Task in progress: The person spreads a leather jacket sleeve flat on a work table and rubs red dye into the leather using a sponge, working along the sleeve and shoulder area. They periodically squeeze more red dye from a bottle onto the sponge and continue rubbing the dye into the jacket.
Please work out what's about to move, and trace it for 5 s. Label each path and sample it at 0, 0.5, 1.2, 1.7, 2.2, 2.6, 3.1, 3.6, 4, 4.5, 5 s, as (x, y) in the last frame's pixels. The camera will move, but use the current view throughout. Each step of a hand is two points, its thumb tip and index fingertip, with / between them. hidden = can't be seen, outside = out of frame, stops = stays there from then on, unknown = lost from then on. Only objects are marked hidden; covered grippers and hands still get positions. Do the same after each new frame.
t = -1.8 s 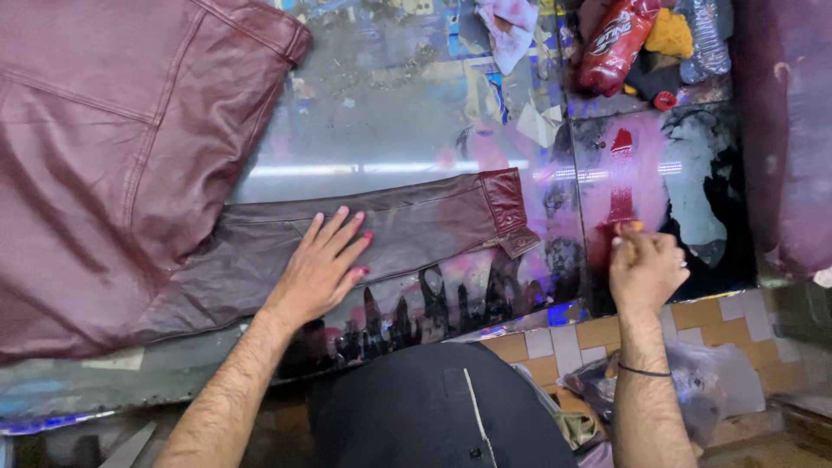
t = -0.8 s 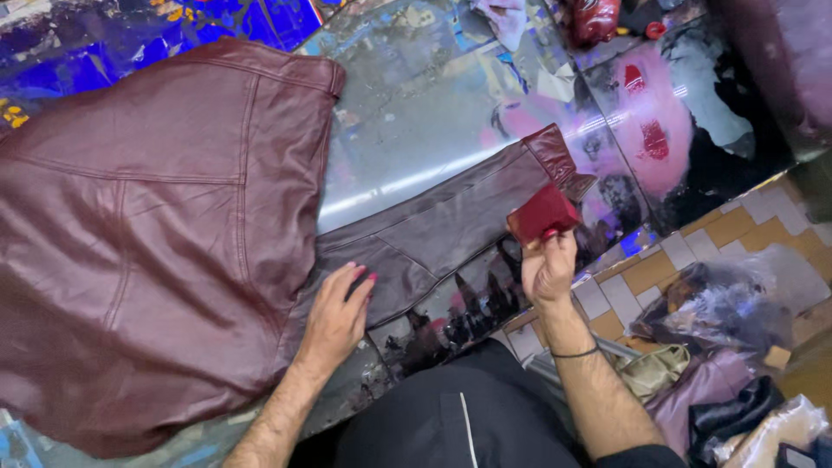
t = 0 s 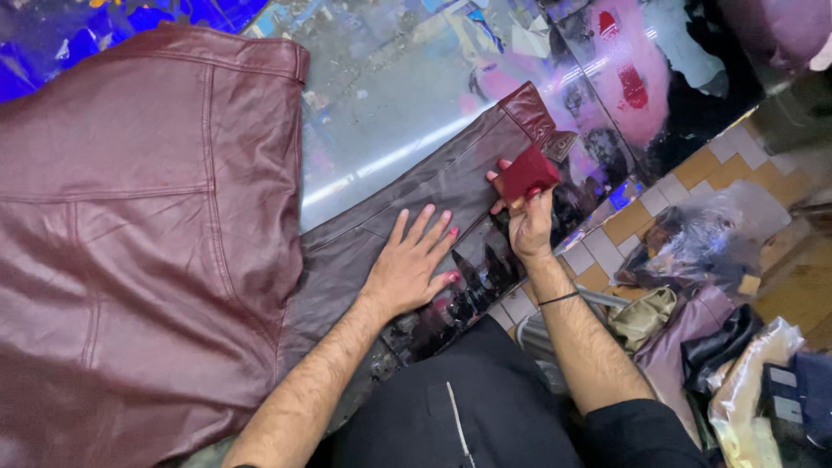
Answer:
orange sponge stained with red dye: (528, 174) (551, 210) (535, 210) (466, 192) (471, 168) (510, 163) (455, 170) (467, 143) (472, 147) (458, 175) (436, 172)
left hand: (452, 275)/(455, 230) (468, 261)/(470, 231) (464, 232)/(458, 193) (466, 234)/(427, 173) (467, 239)/(427, 174) (465, 237)/(440, 172) (460, 240)/(425, 168) (461, 239)/(423, 165) (460, 240)/(423, 166) (442, 244)/(407, 177) (441, 246)/(404, 176)
right hand: (540, 190)/(529, 160) (563, 228)/(536, 199) (544, 231)/(540, 201) (478, 208)/(468, 194) (479, 181)/(474, 170) (501, 185)/(501, 166) (463, 183)/(457, 173) (474, 153)/(468, 148) (477, 166)/(466, 162) (458, 187)/(456, 181) (441, 183)/(435, 173)

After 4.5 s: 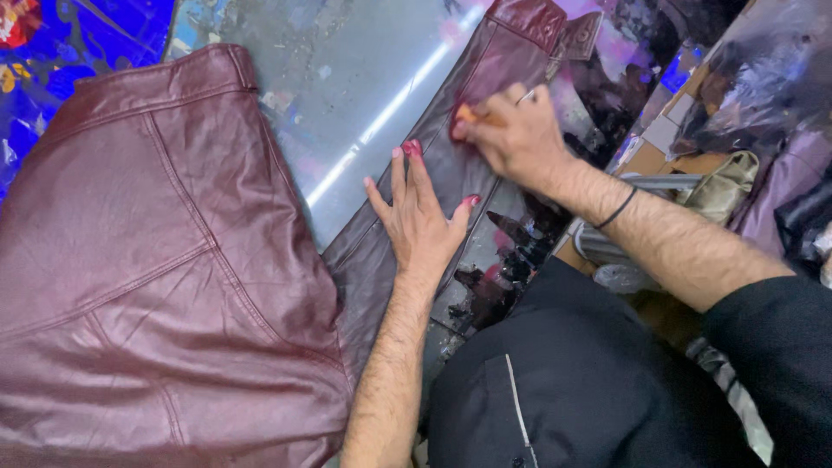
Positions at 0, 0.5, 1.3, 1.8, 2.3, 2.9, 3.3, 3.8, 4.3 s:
orange sponge stained with red dye: (465, 120) (440, 126) (484, 72) (465, 137) (428, 158) (432, 164) (497, 42) outside outside
left hand: (472, 202)/(410, 145) (471, 206)/(405, 146) (477, 202)/(406, 144) (463, 212)/(399, 161) (458, 217)/(392, 162) (458, 213)/(393, 163) (456, 214)/(386, 166) (448, 216)/(393, 170) (438, 223)/(399, 188)
right hand: (470, 134)/(465, 128) (450, 136)/(439, 127) (504, 80)/(490, 88) (482, 153)/(462, 144) (439, 168)/(426, 157) (462, 178)/(440, 173) (501, 70)/(486, 64) outside outside

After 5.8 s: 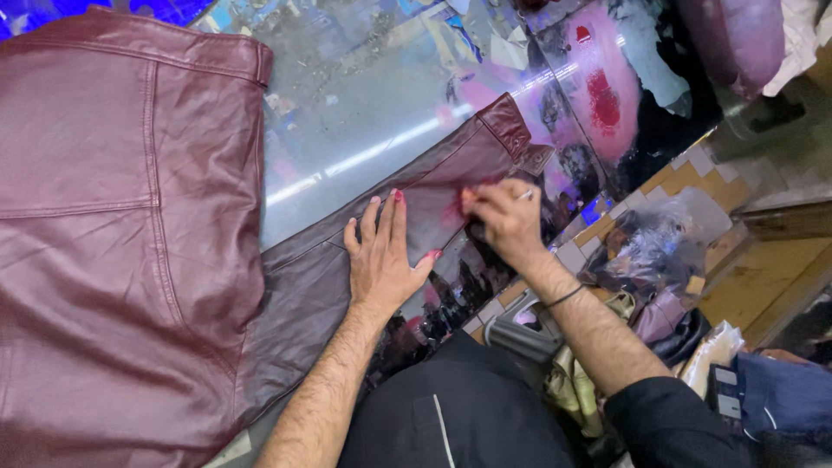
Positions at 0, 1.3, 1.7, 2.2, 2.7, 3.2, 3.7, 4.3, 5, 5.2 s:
orange sponge stained with red dye: (468, 200) (479, 157) (492, 128) (471, 182) (433, 179) (449, 227) (470, 211) (470, 218) (465, 231) (474, 220)
left hand: (434, 258)/(399, 195) (430, 257)/(392, 196) (431, 258)/(391, 197) (432, 258)/(396, 194) (435, 255)/(398, 190) (424, 266)/(392, 203) (421, 266)/(388, 206) (404, 280)/(370, 228) (409, 286)/(418, 261) (411, 287)/(418, 259)
right hand: (477, 208)/(467, 205) (491, 165)/(484, 163) (500, 152)/(486, 154) (474, 204)/(464, 202) (444, 191)/(432, 191) (476, 226)/(462, 223) (483, 225)/(471, 219) (469, 239)/(458, 228) stops

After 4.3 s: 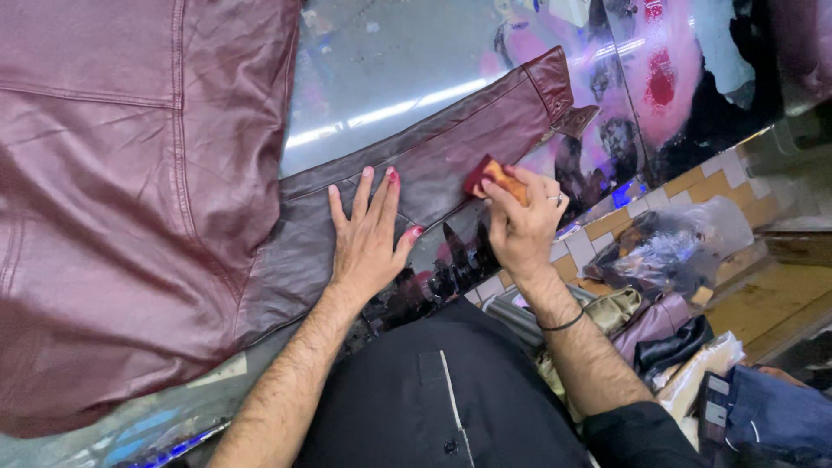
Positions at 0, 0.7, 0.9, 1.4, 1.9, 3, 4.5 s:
orange sponge stained with red dye: (495, 181) (488, 194) (500, 184) (454, 213) (438, 223) (443, 230) (493, 191)
left hand: (417, 234)/(391, 175) (422, 242)/(435, 219) (423, 244)/(435, 216) (426, 242)/(435, 216) (417, 241)/(428, 210) (398, 248)/(413, 215) (397, 229)/(394, 185)
right hand: (490, 204)/(482, 189) (486, 210)/(487, 192) (490, 206)/(488, 190) (473, 226)/(459, 218) (461, 233)/(445, 224) (447, 247)/(439, 233) (479, 204)/(476, 190)

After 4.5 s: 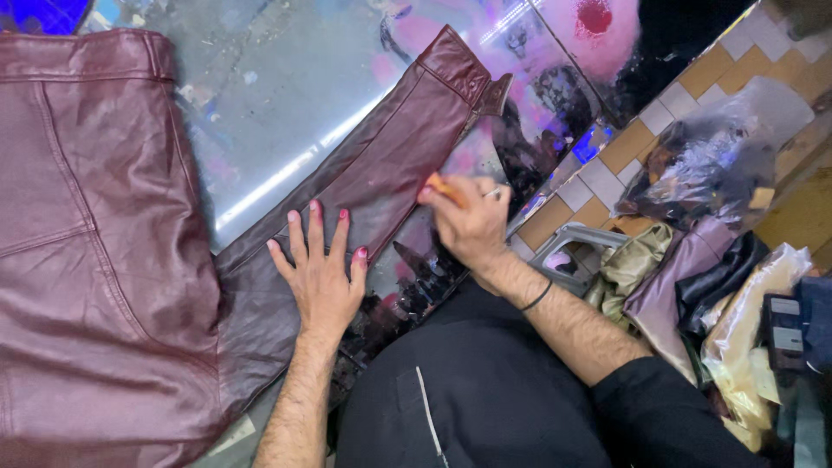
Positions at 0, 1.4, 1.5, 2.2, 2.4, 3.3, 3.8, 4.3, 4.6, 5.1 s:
orange sponge stained with red dye: (442, 190) (453, 162) (466, 162) (455, 165) (437, 206) (448, 184) (436, 193) (460, 174) (564, 59) outside
left hand: (362, 254)/(344, 213) (414, 188)/(425, 161) (415, 189)/(427, 163) (415, 186)/(429, 159) (410, 186)/(427, 159) (353, 275)/(342, 246) (361, 272)/(349, 243) (357, 276)/(347, 245) (344, 282)/(314, 249) (332, 284)/(288, 257)
right hand: (432, 207)/(422, 195) (456, 184)/(441, 173) (465, 186)/(452, 174) (458, 192)/(446, 185) (453, 214)/(437, 210) (441, 203)/(431, 189) (432, 223)/(413, 213) (463, 188)/(447, 177) (555, 81)/(563, 57) outside

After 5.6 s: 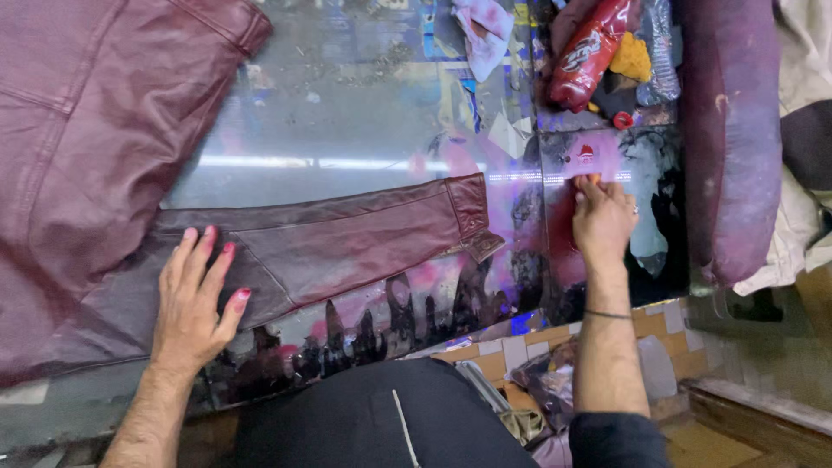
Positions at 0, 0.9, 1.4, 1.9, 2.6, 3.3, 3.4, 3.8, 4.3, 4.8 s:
orange sponge stained with red dye: (588, 183) (612, 211) (586, 270) (342, 226) (313, 225) (282, 230) (304, 221) (278, 233) (374, 219) (419, 209)
left hand: (245, 295)/(229, 246) (255, 283)/(249, 240) (273, 277)/(265, 231) (301, 259)/(288, 191) (273, 280)/(243, 215) (265, 282)/(235, 207) (266, 284)/(237, 207) (261, 285)/(230, 211) (261, 283)/(224, 208) (258, 280)/(222, 207)
right hand: (587, 196)/(588, 183) (623, 224)/(621, 210) (589, 268)/(604, 255) (336, 249)/(338, 228) (316, 241)/(310, 225) (290, 244)/(282, 225) (297, 241)/(291, 222) (291, 260)/(275, 237) (388, 238)/(375, 222) (421, 237)/(408, 219)

